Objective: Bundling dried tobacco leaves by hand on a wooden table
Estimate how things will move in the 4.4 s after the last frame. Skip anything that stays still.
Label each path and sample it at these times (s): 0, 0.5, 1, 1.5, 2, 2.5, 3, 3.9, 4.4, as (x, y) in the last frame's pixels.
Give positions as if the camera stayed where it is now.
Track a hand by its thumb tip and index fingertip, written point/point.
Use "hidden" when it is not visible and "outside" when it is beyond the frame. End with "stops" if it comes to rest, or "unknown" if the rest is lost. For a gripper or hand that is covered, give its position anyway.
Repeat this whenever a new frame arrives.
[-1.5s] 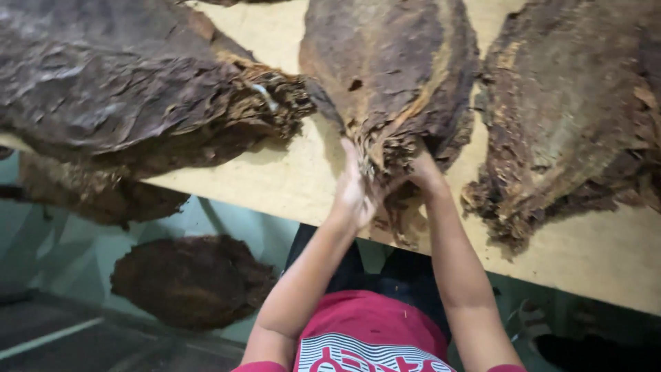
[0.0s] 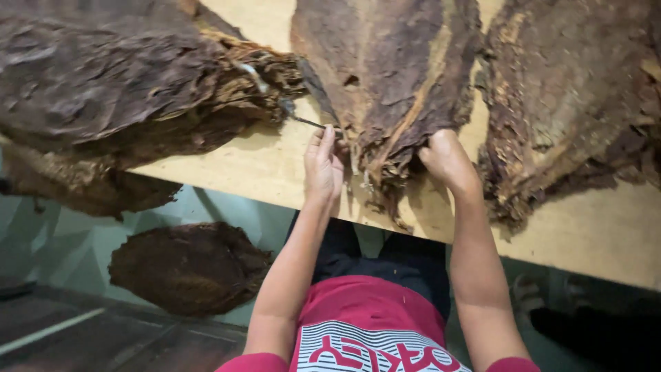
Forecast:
oval bundle of dried tobacco leaves: (384, 62) (389, 63) (390, 56) (390, 41) (392, 33) (393, 33) (390, 40) stops
thin dark tying strip: (318, 125) (382, 152) (402, 156) (392, 153) (404, 136) (393, 148) (396, 145) (398, 160) (410, 148)
left hand: (331, 129)/(331, 131) (373, 143)/(375, 143) (395, 155)/(394, 145) (390, 153)/(391, 144) (395, 149)/(391, 153) (388, 149)/(386, 149) (397, 148)/(391, 144) (383, 141)/(381, 140) (387, 135)/(386, 134)
right hand: (428, 156)/(423, 143) (431, 148)/(435, 152) (393, 139)/(393, 143) (386, 144)/(387, 145) (396, 134)/(392, 135) (398, 150)/(403, 149) (394, 157)/(397, 154) (410, 167)/(409, 171) (427, 155)/(421, 156)

